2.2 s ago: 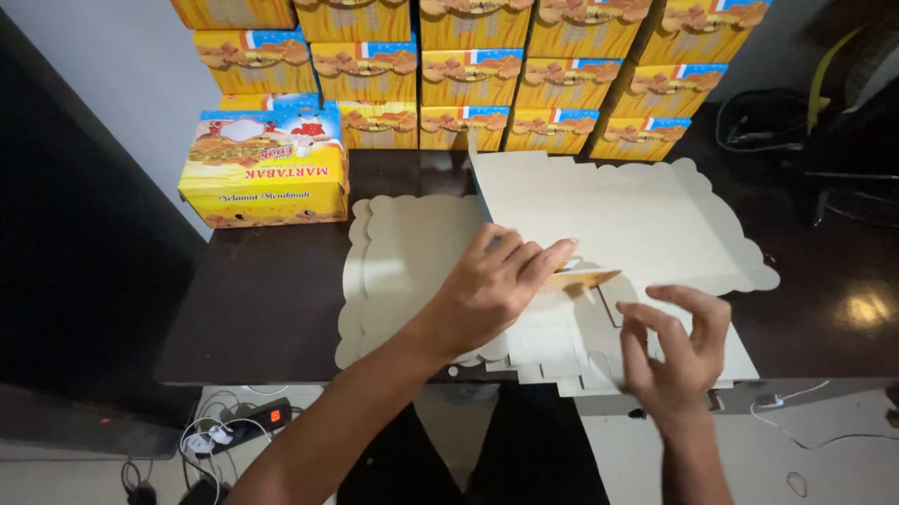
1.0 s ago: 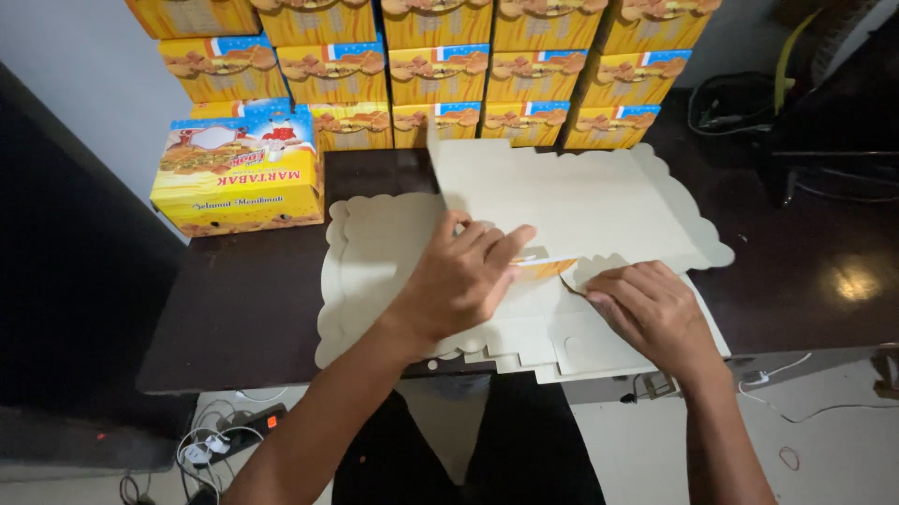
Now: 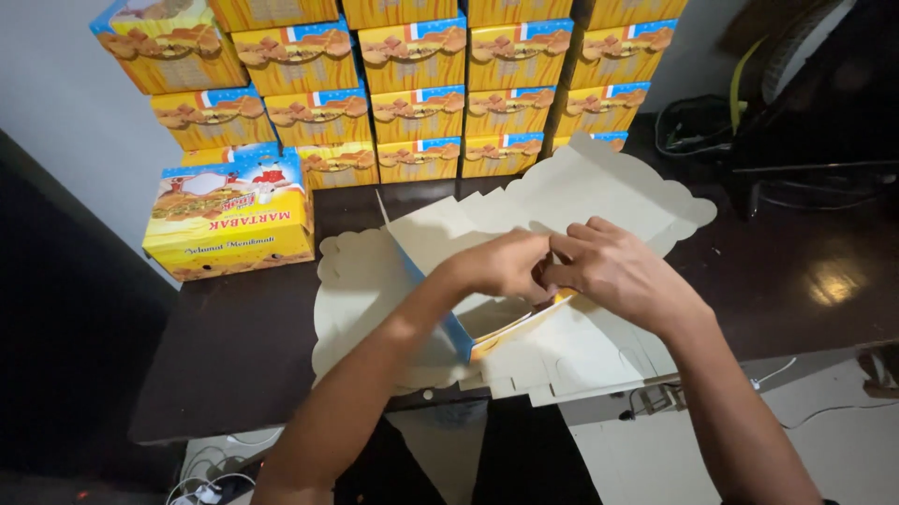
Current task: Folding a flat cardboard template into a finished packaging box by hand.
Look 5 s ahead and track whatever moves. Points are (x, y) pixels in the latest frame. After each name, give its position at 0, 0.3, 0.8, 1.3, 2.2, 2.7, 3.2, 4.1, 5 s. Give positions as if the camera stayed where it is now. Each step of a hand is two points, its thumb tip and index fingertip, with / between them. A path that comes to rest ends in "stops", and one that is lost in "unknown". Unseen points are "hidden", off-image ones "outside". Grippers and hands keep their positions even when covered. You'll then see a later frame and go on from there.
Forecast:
yellow printed cardboard martabak box template: (534, 224) (532, 225) (556, 254) (546, 246) (532, 239) (526, 247) (531, 240) (509, 212) (505, 230)
left hand: (548, 293)/(561, 269) (530, 301)/(552, 258) (531, 270)/(543, 270) (567, 308)/(579, 282) (583, 311)/(604, 264) (568, 311)/(582, 304) (575, 306)/(602, 314) (551, 273)/(571, 268) (528, 281)/(549, 287)
right hand: (546, 273)/(574, 286) (541, 271)/(562, 286) (660, 308)/(667, 281) (666, 299)/(695, 253) (625, 237)/(616, 238) (617, 340)/(605, 316) (616, 294)/(614, 302) (556, 327)/(551, 303) (564, 307)/(568, 308)

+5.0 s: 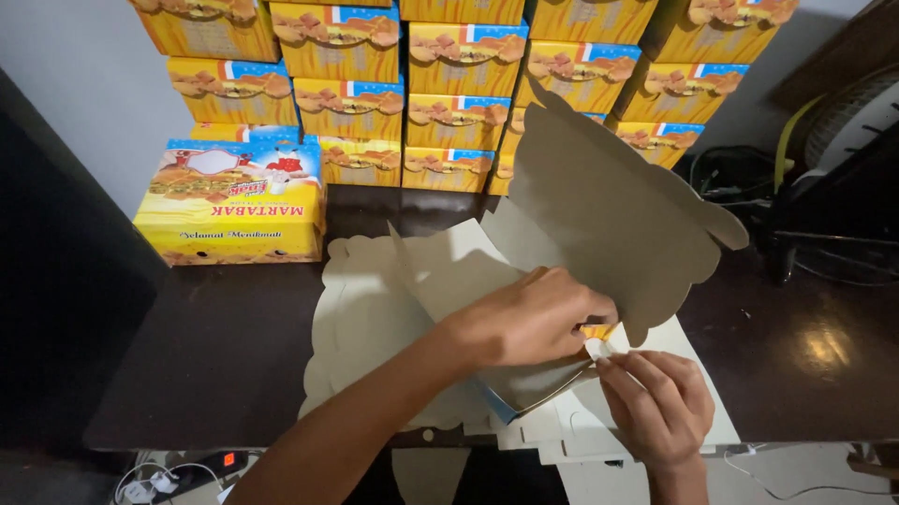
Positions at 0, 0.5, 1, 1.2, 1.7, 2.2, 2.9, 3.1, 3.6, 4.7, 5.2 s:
yellow printed cardboard martabak box template: (548, 267) (559, 269) (559, 272) (558, 271) (565, 272) (559, 274) (575, 276) (566, 276) (568, 275) (573, 277) (582, 274)
left hand: (568, 329)/(590, 339) (587, 338)/(617, 340) (587, 341)/(582, 351) (595, 348)/(585, 354) (646, 390)/(627, 355) (611, 368)/(618, 358) (602, 366)/(594, 369) (609, 354)/(590, 363) (601, 357)/(621, 337) (551, 304)/(508, 333) (606, 340)/(609, 332)
right hand: (602, 363)/(607, 365) (615, 365)/(616, 365) (620, 368)/(619, 369) (627, 368)/(623, 368) (633, 362)/(638, 367) (637, 355)/(654, 370) (629, 358)/(717, 384) (623, 358)/(717, 370) (621, 375)/(705, 376) (685, 328)/(709, 316) (584, 406)/(599, 382)

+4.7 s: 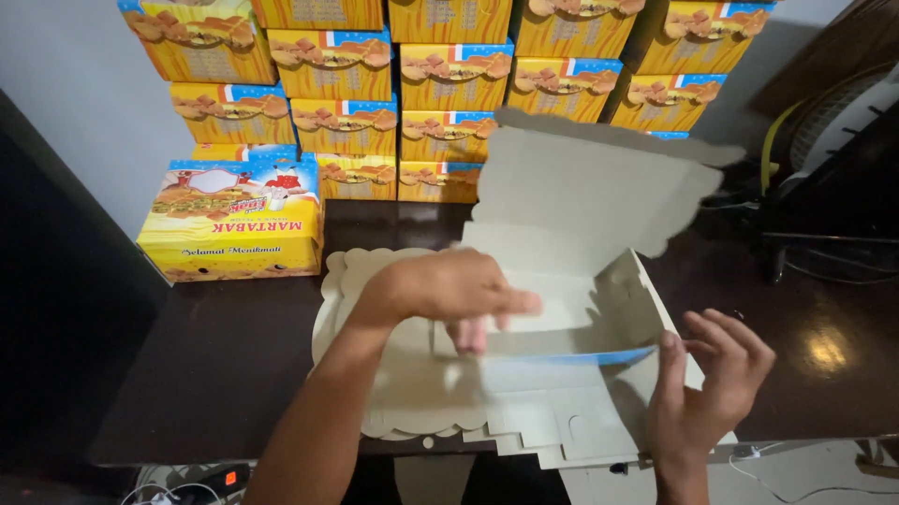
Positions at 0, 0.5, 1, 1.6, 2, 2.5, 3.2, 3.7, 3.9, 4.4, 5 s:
yellow printed cardboard martabak box template: (562, 281) (571, 277) (571, 286) (553, 287) (550, 279) (534, 268) (550, 280) (546, 280) stops
left hand: (539, 307)/(501, 338) (591, 340)/(598, 333) (502, 437)/(580, 354) (594, 358)/(616, 353) (587, 333)/(594, 347) (576, 326)/(593, 335) (592, 346)/(631, 348) (598, 352)/(642, 352) (592, 351)/(642, 355) (603, 350)/(635, 366) (608, 378)/(641, 357)
right hand: (672, 328)/(696, 315) (577, 408)/(591, 383) (632, 378)/(631, 380) (640, 385)/(646, 371) (541, 427)/(554, 380) (570, 381)/(577, 387) (618, 364)/(612, 379) (625, 360)/(618, 380) (627, 360)/(627, 384) stops

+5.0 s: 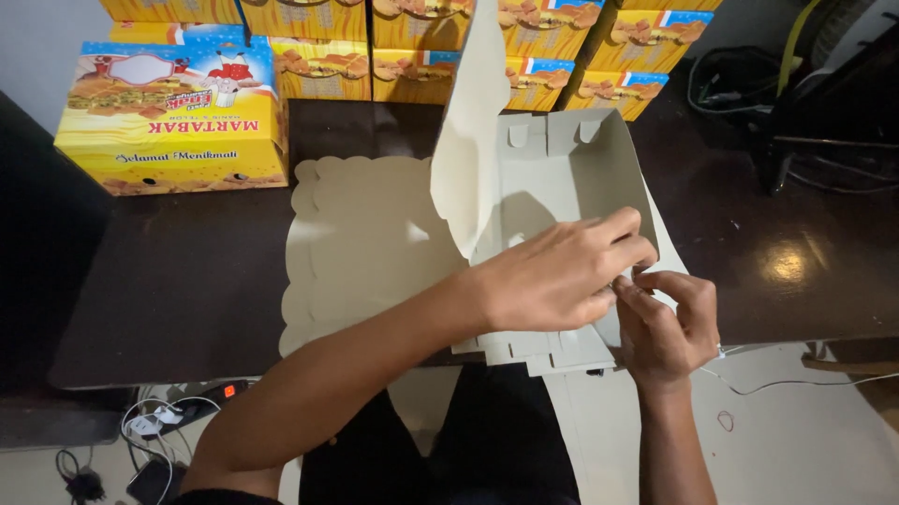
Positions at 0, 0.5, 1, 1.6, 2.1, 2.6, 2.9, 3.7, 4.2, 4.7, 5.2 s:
yellow printed cardboard martabak box template: (537, 192) (537, 193) (534, 191) (531, 191) (540, 191) (540, 190) (539, 191) (545, 186) (560, 174) (564, 176) (598, 177)
left hand: (603, 288)/(640, 265) (610, 292)/(637, 263) (602, 274)/(622, 257) (594, 265)/(610, 258) (587, 262)/(608, 251) (583, 260)/(597, 254) (580, 264)/(605, 246) (600, 265)/(601, 247) (570, 205)/(590, 197) (549, 251)/(588, 231) (587, 262)/(601, 263)
right hand: (623, 268)/(620, 288) (616, 272)/(627, 279) (615, 274)/(667, 250) (610, 275)/(659, 241) (606, 273)/(641, 244) (602, 267)/(625, 244) (595, 271)/(617, 249) (616, 255)/(628, 244) (637, 246)/(647, 238) (596, 264)/(597, 250) (601, 267)/(599, 255)

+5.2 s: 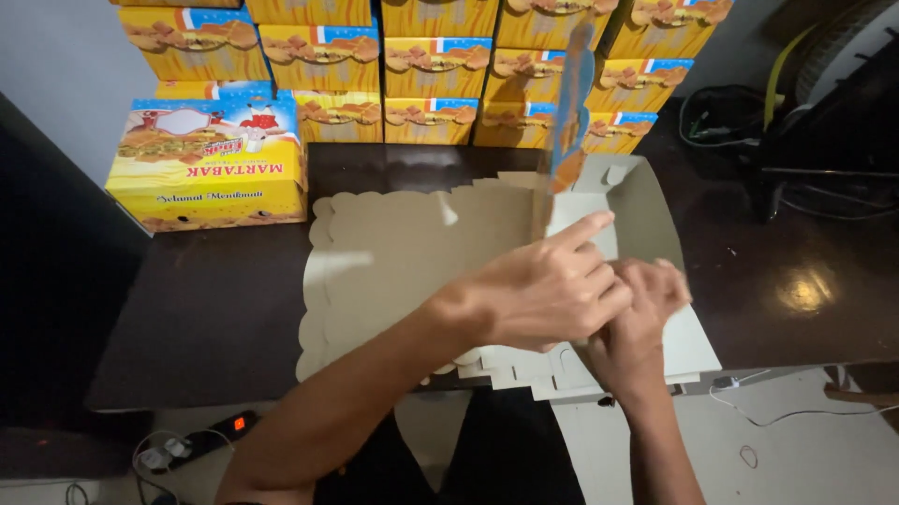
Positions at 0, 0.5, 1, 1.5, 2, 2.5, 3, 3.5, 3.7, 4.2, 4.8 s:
yellow printed cardboard martabak box template: (590, 210) (610, 202) (601, 206) (597, 211) (590, 212) (586, 210) (579, 210) (571, 212) (580, 214) (578, 218) (595, 223)
left hand: (583, 290)/(595, 290) (586, 280)/(593, 291) (568, 249)/(579, 257) (564, 248)/(574, 259) (555, 252)/(565, 254) (550, 255)/(561, 252) (553, 250)/(559, 259) (565, 276)/(569, 286) (592, 276)/(597, 292) (567, 283)/(572, 296) (595, 283)/(597, 296)
right hand: (600, 294)/(597, 283) (630, 268)/(628, 273) (627, 272)/(621, 280) (604, 272)/(614, 269) (624, 266)/(622, 270) (627, 271)/(618, 272) (631, 275)/(616, 283) (578, 303)/(576, 320) (575, 312)/(582, 329) (584, 308)/(592, 314) (584, 313)/(593, 329)

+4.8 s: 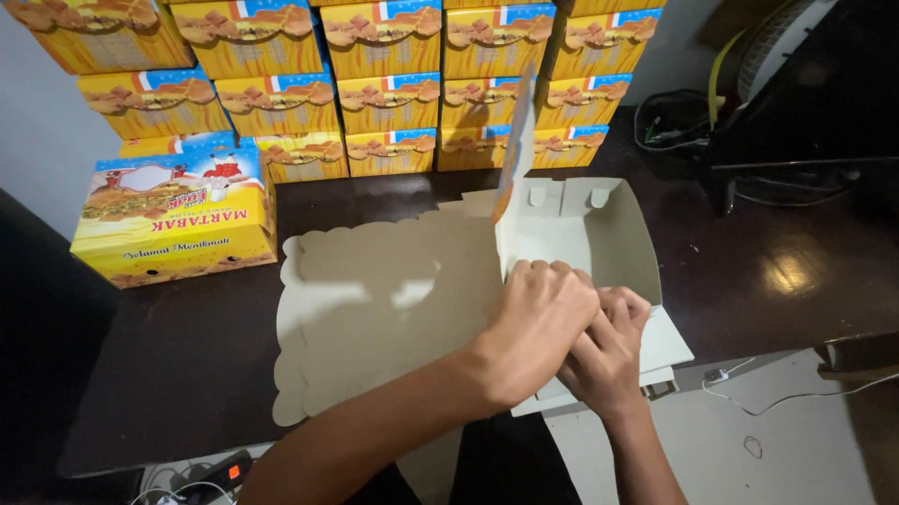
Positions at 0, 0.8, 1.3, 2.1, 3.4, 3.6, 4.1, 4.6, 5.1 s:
yellow printed cardboard martabak box template: (552, 238) (549, 238) (555, 240) (507, 246) (532, 237) (529, 238) (523, 239) stops
left hand: (559, 296)/(561, 309) (535, 298)/(544, 299) (550, 299)/(558, 314) (524, 318)/(530, 334) (547, 377)/(573, 343) (539, 381)/(557, 364) (476, 349)/(470, 289) (480, 346)/(467, 334) (495, 353)/(480, 347)
right hand: (551, 326)/(562, 341) (550, 321)/(550, 332) (552, 328)/(565, 352) (515, 346)/(527, 353) (533, 343)/(539, 325) (515, 329)/(515, 309) (510, 335)/(511, 319) (505, 336)/(508, 311) (499, 345)/(504, 323)

